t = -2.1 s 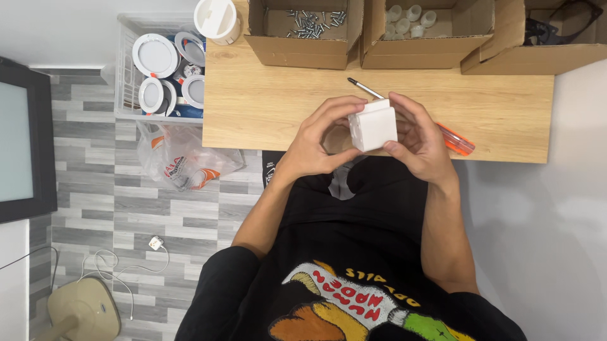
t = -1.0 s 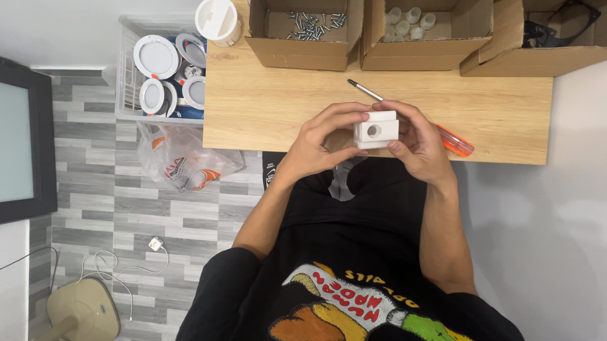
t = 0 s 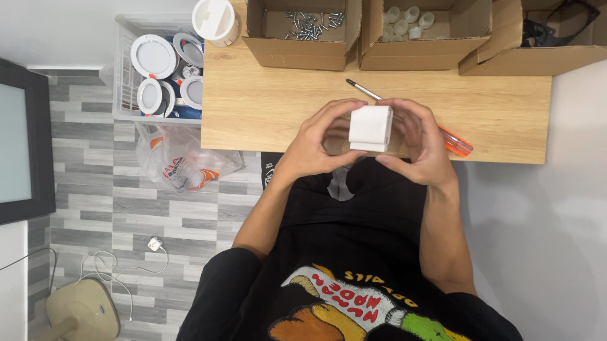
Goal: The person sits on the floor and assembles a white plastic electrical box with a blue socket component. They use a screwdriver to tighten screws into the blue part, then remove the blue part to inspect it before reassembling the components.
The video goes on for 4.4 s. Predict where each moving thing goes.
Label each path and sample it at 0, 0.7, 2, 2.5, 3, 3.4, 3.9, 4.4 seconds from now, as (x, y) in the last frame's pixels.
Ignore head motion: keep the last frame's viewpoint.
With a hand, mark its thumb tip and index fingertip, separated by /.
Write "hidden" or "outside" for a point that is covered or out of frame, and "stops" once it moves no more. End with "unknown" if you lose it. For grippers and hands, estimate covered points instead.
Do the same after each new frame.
left hand: (365, 154)/(362, 103) (355, 142)/(358, 99) (360, 146)/(364, 119) (368, 149)/(359, 96) (359, 142)/(359, 107) (358, 140)/(361, 97) (354, 147)/(365, 103) (360, 145)/(357, 114)
right hand: (375, 160)/(395, 100) (388, 141)/(390, 102) (371, 150)/(383, 104) (372, 148)/(386, 111) (376, 145)/(384, 92) (378, 148)/(388, 97) (368, 156)/(388, 99) (369, 155)/(388, 98)

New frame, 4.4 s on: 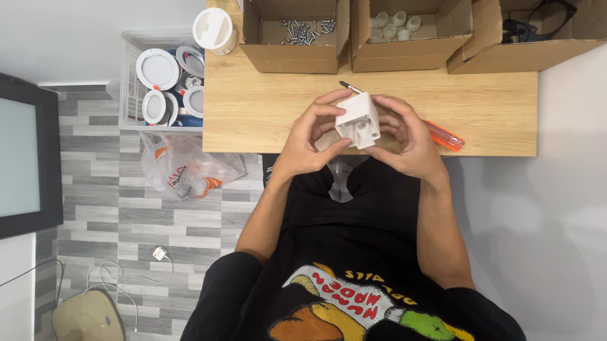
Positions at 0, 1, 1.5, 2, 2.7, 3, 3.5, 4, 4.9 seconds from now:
white plastic electrical box: (358, 120) (366, 106) hidden hidden hidden hidden hidden hidden hidden
white electrical box with blue socket: hidden hidden hidden hidden hidden (214, 102) (214, 102) (229, 93) (197, 92)
left hand: (352, 142)/(348, 112) (353, 134)/(342, 110) (349, 134)/(347, 123) (349, 133)/(346, 124) (326, 141)/(325, 127) (251, 139)/(246, 133) (181, 84)/(186, 82) (245, 94)/(234, 86) (199, 84)/(192, 84)
right hand: (363, 152)/(377, 97) (376, 131)/(393, 85) unknown

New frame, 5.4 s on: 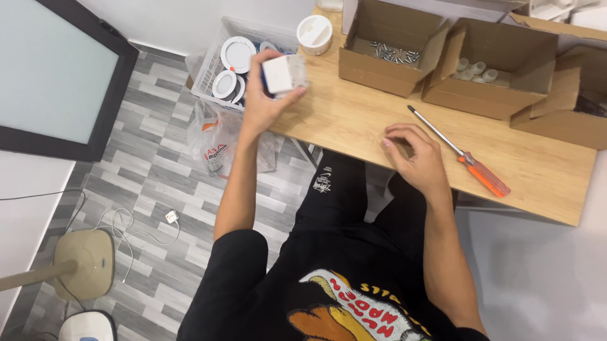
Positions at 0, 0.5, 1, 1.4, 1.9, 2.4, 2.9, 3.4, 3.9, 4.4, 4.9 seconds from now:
white electrical box with blue socket: (283, 74) (386, 136) (394, 126) stops
translucent white plastic cap: hidden (388, 138) (403, 123) (403, 120) (402, 122) (405, 119) (405, 121) (417, 113) (431, 104) (447, 93) (487, 56)
left hand: (302, 88)/(280, 57) (406, 117)/(392, 125) (406, 128)/(418, 112) (406, 125)/(413, 110) (406, 127)/(410, 105) (411, 127)/(413, 104) (413, 129)/(415, 105) (417, 126)/(420, 117) (427, 111)/(434, 105) (452, 103)/(458, 87) (491, 66)/(504, 53)
right hand: (385, 141)/(385, 139) (385, 151)/(407, 117) (393, 143)/(415, 110) (391, 139)/(411, 107) (390, 140)/(410, 111) (392, 137)/(412, 106) (395, 139)/(416, 106) (393, 139)/(416, 106) (393, 139)/(415, 107) (396, 141)/(411, 119) (396, 136)/(412, 111)

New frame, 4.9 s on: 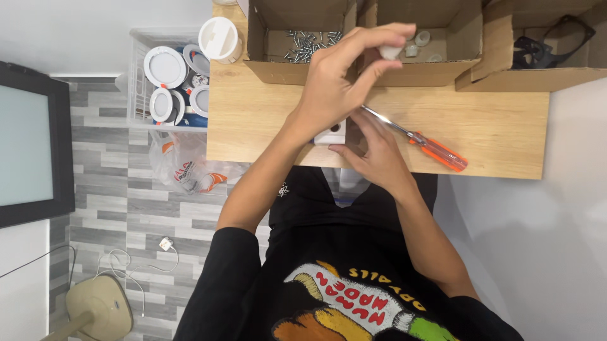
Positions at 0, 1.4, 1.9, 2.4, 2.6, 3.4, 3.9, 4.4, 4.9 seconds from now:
white electrical box with blue socket: (329, 133) (320, 131) (315, 119) (333, 126) stops
orange-handled screwdriver: (407, 133) (404, 133) (447, 138) (432, 158) (436, 159) (433, 159) (431, 161) (430, 157) (428, 156)
left hand: (397, 59)/(406, 44) (315, 140)/(333, 139) (319, 145)/(326, 99) (355, 146)/(327, 108) stops
right hand: (331, 144)/(342, 111) (423, 149)/(431, 141) (487, 153)/(499, 148) (473, 167)/(482, 162) (478, 167)/(487, 162) (477, 161)/(477, 159) (472, 159)/(467, 176) (464, 166)/(469, 155) (454, 170)/(470, 160)

